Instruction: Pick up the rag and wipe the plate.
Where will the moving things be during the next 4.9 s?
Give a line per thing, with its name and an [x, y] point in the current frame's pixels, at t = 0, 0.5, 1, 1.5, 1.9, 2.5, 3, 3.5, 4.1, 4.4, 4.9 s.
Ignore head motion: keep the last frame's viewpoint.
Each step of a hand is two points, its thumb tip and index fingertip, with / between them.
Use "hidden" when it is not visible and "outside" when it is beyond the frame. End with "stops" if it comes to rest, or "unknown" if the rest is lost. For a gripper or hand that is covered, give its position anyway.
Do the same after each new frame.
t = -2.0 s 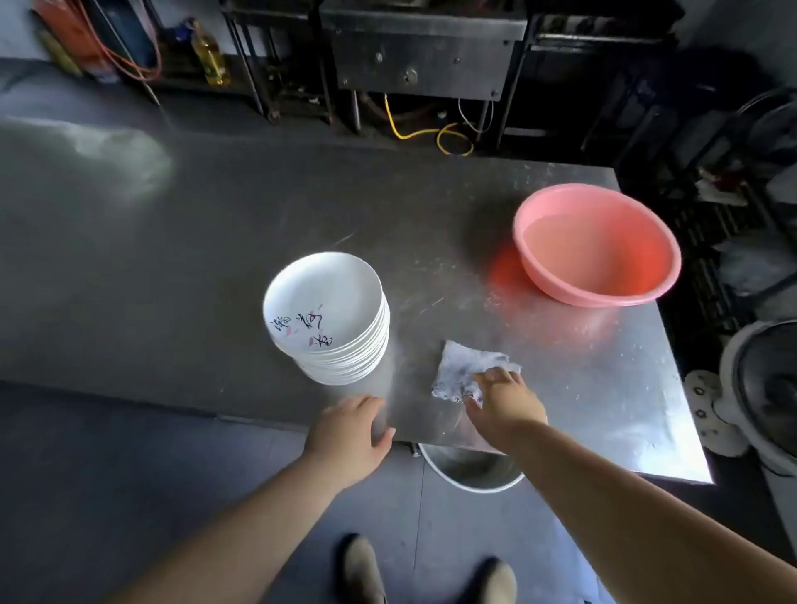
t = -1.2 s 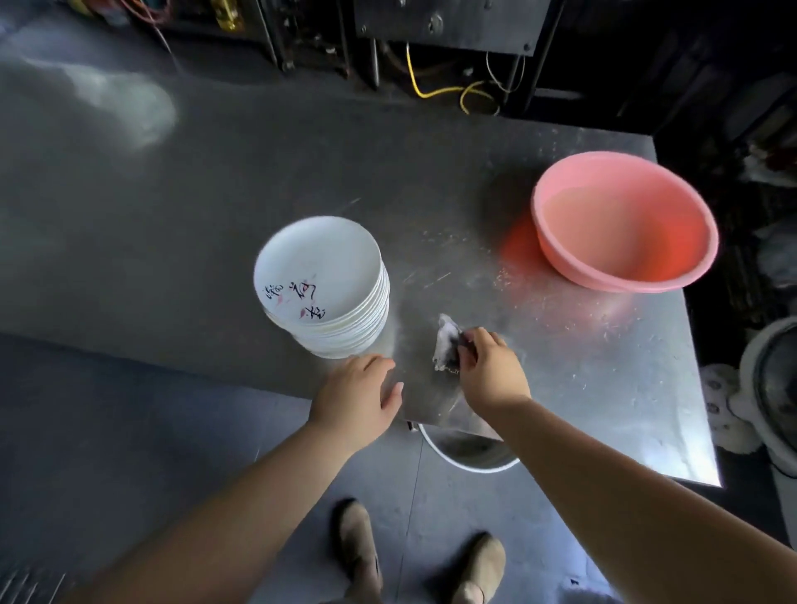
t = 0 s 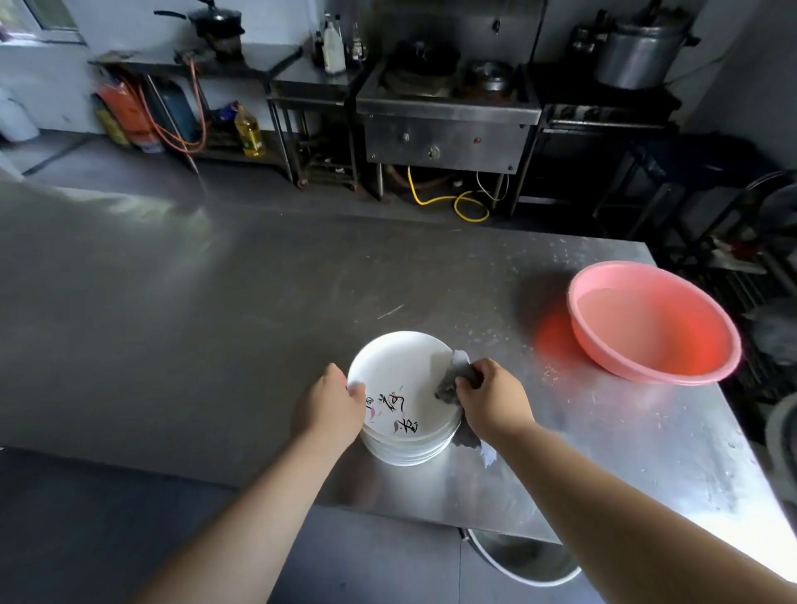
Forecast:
gray rag: [461, 389] [538, 397] [645, 483] [614, 446] [601, 467] [595, 452] [606, 454] [615, 483] [623, 441] [631, 472] [621, 488]
white plate with calligraphy: [402, 384] [475, 384] [589, 461] [576, 464] [572, 458] [571, 449] [574, 451] [575, 453] [569, 449] stops
left hand: [352, 381]/[341, 393] [413, 382]/[408, 389] [541, 466]/[540, 460] [524, 464]/[525, 457] [537, 489]/[526, 447] [545, 484]/[521, 440] [545, 484]/[523, 439] [543, 483]/[523, 439] [540, 482]/[521, 437] [548, 488]/[521, 443] [551, 494]/[522, 471]
right hand: [465, 380]/[466, 382] [542, 384]/[542, 386] [649, 467]/[642, 461] [629, 451]/[621, 456] [569, 490]/[563, 455] [563, 489]/[556, 438] [575, 503]/[568, 449] [601, 538]/[583, 478] [595, 478]/[590, 429] [604, 516]/[603, 469] [591, 535]/[587, 483]

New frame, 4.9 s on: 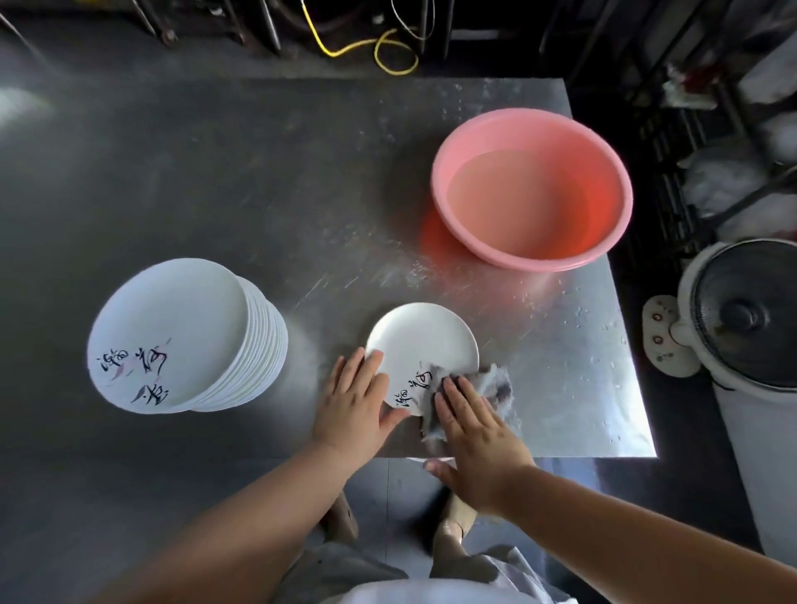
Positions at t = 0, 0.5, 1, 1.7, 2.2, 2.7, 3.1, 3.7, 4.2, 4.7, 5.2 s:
gray rag: [471, 396] [467, 382] [466, 381] [448, 397] [456, 378] [469, 398] [590, 401] [618, 378] [630, 391] [681, 376] outside
white plate with calligraphy: [422, 359] [416, 363] [420, 358] [416, 357] [413, 356] [435, 352] [525, 344] [555, 335] [564, 338] [639, 323] [673, 302]
left hand: [403, 408]/[377, 388] [403, 424]/[389, 397] [402, 417]/[397, 400] [393, 414]/[388, 381] [401, 414]/[397, 378] [410, 403]/[407, 379] [500, 394]/[496, 371] [503, 366]/[492, 333] [508, 350]/[515, 331] [577, 314]/[598, 307] [632, 280]/[652, 235]
right hand: [426, 452]/[443, 392] [444, 430]/[442, 376] [437, 423]/[444, 368] [417, 455]/[424, 391] [438, 421]/[440, 373] [455, 424]/[442, 400] [607, 398]/[588, 388] [645, 372]/[622, 371] [669, 389]/[647, 382] [694, 361]/[692, 342] outside

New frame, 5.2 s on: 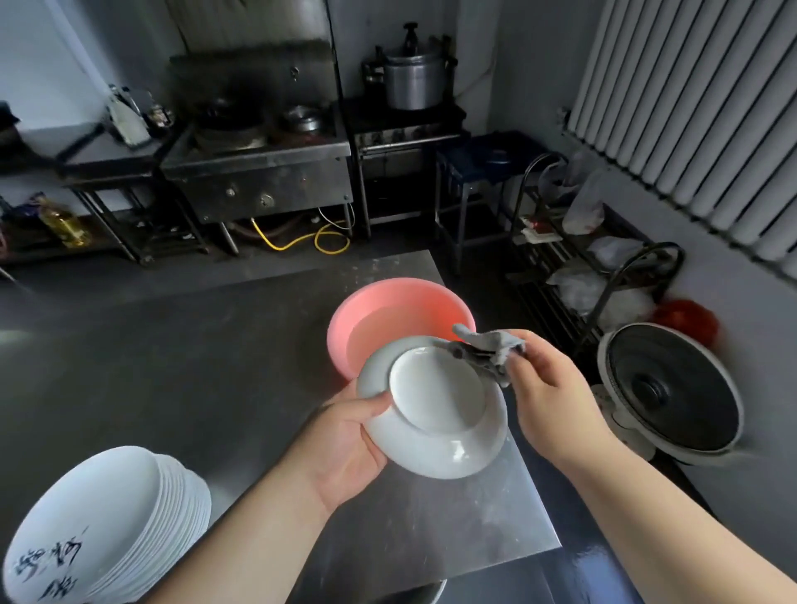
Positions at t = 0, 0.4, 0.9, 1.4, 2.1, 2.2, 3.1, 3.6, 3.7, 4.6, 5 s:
gray rag: [488, 351] [423, 372] [414, 307] [363, 347] [319, 266] [328, 285] [330, 268] [295, 255] [273, 305] [312, 272] [318, 308]
white plate with calligraphy: [432, 406] [397, 381] [379, 351] [329, 329] [287, 316] [261, 292] [231, 300] [234, 294] [229, 286] [257, 264] [274, 292]
left hand: [397, 398]/[412, 366] [374, 372]/[396, 336] [338, 342]/[359, 303] [290, 325]/[309, 288] [238, 314]/[267, 257] [210, 298]/[233, 236] [198, 305]/[240, 263] [191, 303]/[232, 263] [190, 300]/[246, 270] [218, 281]/[273, 261] [225, 273]/[300, 276]
right hand: [509, 355]/[477, 341] [397, 436]/[396, 368] [380, 377]/[402, 303] [358, 396]/[349, 345] [326, 278]/[335, 206] [329, 306]/[346, 230] [337, 296]/[330, 220] [297, 266]/[314, 194] [254, 348]/[299, 261] [289, 307]/[314, 230] [255, 373]/[283, 289]

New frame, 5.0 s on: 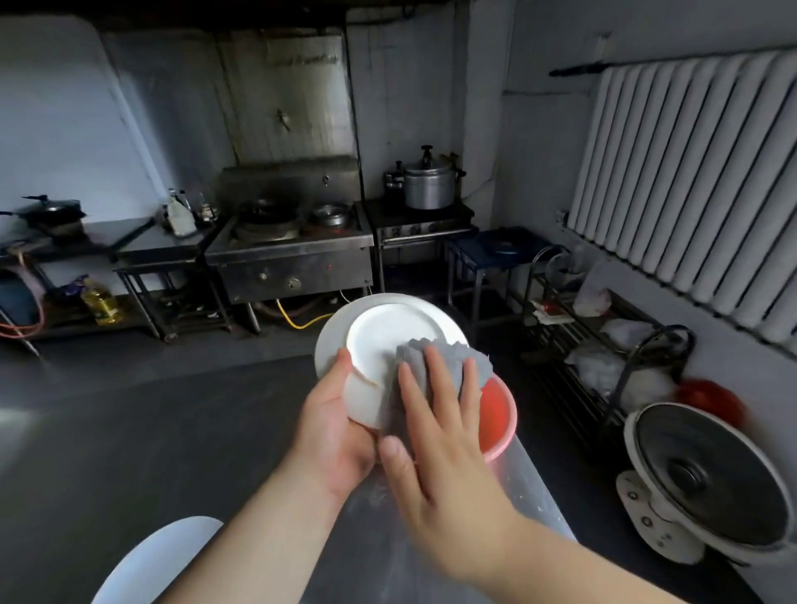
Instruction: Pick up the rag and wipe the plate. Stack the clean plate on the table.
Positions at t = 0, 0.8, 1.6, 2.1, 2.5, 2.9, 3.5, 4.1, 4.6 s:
gray rag: [438, 374] [541, 456] [561, 529] [549, 524] [506, 495] [328, 512] [237, 550] [273, 561] [303, 427]
white plate with calligraphy: [392, 361] [474, 439] [509, 542] [503, 540] [498, 549] stops
white plate with calligraphy: [159, 575] [159, 575] [159, 575] [159, 575] [159, 575] [159, 575] [167, 598] [204, 526] [304, 472]
left hand: [351, 346]/[406, 349] [437, 414]/[459, 409] [465, 539]/[464, 530] [467, 547]/[455, 529] [421, 523]/[413, 507] [206, 562]/[197, 585] outside [134, 567]/[141, 526] [249, 504]/[256, 465]
right hand: [391, 426]/[406, 359] [525, 398]/[515, 416] [556, 533]/[546, 526] [551, 528]/[549, 531] [506, 495]/[506, 499] [322, 506]/[328, 512] [227, 545]/[243, 546] [275, 516]/[272, 520] [251, 512]/[271, 442]

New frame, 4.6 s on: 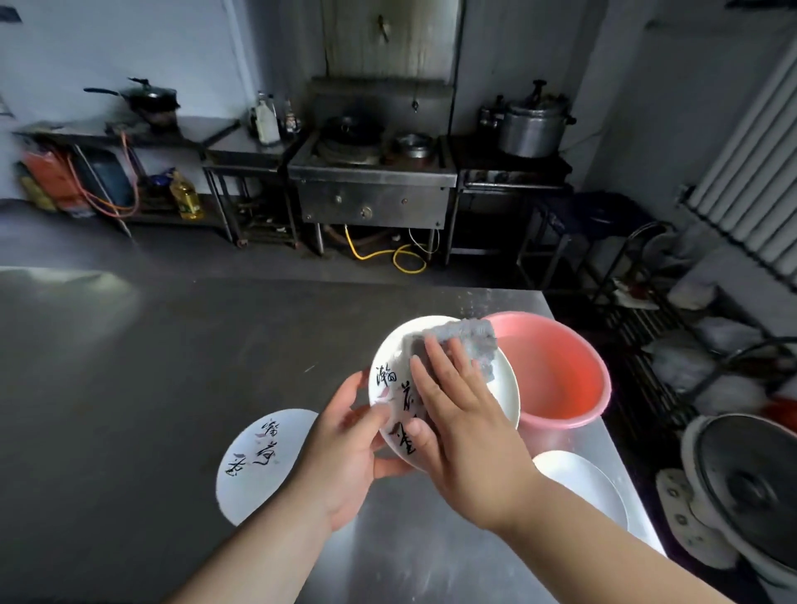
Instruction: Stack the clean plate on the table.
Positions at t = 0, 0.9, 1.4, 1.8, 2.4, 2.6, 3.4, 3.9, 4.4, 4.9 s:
gray rag: [457, 351] [505, 389] [549, 349] [545, 362] [508, 402] [517, 332] [522, 371] [540, 339] [542, 335] [528, 344]
white plate with calligraphy: [443, 394] [488, 360] [506, 387] [488, 376] [463, 350] [496, 387] [471, 376] [474, 357] [465, 353] [462, 328]
left hand: [393, 409]/[399, 376] [438, 376]/[439, 343] [453, 400]/[450, 367] [442, 395]/[443, 366] [418, 371]/[425, 340] [442, 385]/[458, 356] [417, 383]/[440, 353] [424, 372]/[439, 341] [425, 366]/[436, 345] [445, 367]/[441, 323]
right hand: [408, 417]/[416, 358] [490, 479]/[471, 379] [511, 424]/[506, 337] [505, 427]/[509, 342] [494, 451]/[492, 387] [510, 375]/[491, 327] [511, 424]/[506, 363] [514, 390]/[515, 329] [545, 362]/[522, 334] [503, 393]/[509, 332]

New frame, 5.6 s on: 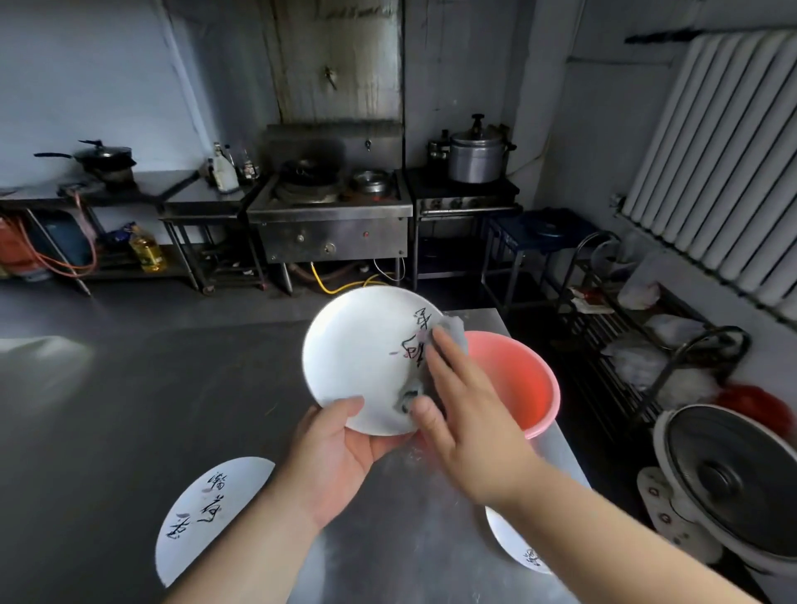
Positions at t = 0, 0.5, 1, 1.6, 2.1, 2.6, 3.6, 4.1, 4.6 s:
gray rag: [436, 355] [446, 354] [471, 430] [459, 378] [418, 332] [398, 344] [395, 283] [376, 294] [415, 297]
white plate with calligraphy: [379, 360] [392, 370] [390, 412] [393, 402] [409, 395] [389, 354] [406, 395] [388, 414] [359, 366]
left hand: [368, 398]/[388, 362] [369, 389]/[389, 362] [300, 389]/[325, 402] [344, 390]/[356, 381] [371, 362]/[387, 325] [356, 340]/[373, 308] [382, 365]/[401, 319] [356, 382]/[380, 334] [310, 354]/[327, 311]
right hand: [411, 396]/[432, 337] [457, 343]/[449, 313] [469, 381]/[450, 398] [481, 355]/[448, 352] [374, 421]/[389, 331] [369, 470]/[376, 363] [368, 367]/[377, 300] [352, 368]/[363, 303] [377, 362]/[400, 294]

